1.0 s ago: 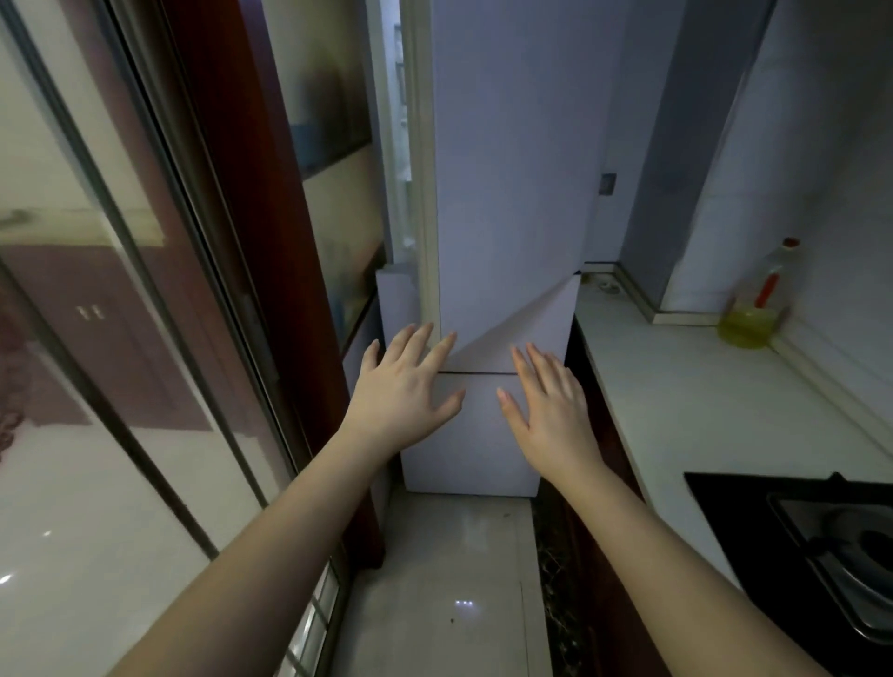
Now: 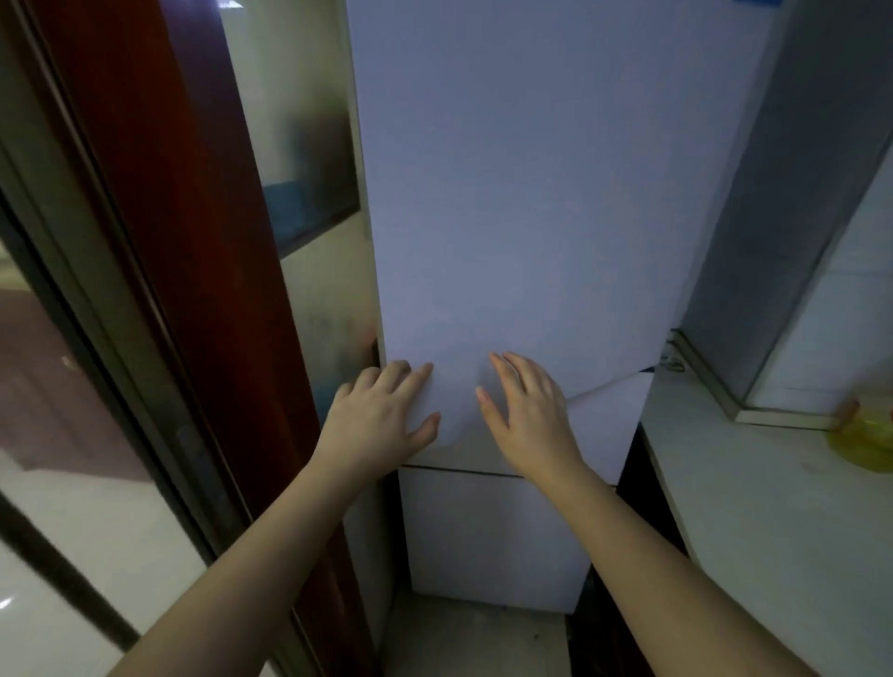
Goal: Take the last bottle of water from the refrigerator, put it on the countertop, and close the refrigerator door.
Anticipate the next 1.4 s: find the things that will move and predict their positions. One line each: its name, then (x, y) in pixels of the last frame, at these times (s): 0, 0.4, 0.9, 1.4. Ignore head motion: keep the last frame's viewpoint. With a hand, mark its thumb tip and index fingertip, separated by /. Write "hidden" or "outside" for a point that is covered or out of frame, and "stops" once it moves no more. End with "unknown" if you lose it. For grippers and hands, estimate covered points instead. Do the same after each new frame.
white upper refrigerator door: (544, 202) (529, 200) (506, 200) (519, 194)
left hand: (436, 413)/(422, 361) (419, 381)/(404, 341) (429, 350)/(422, 312) (439, 331)/(430, 292)
right hand: (481, 391)/(497, 358) (462, 351)/(471, 329) (455, 322)/(471, 299) (463, 307)/(477, 284)

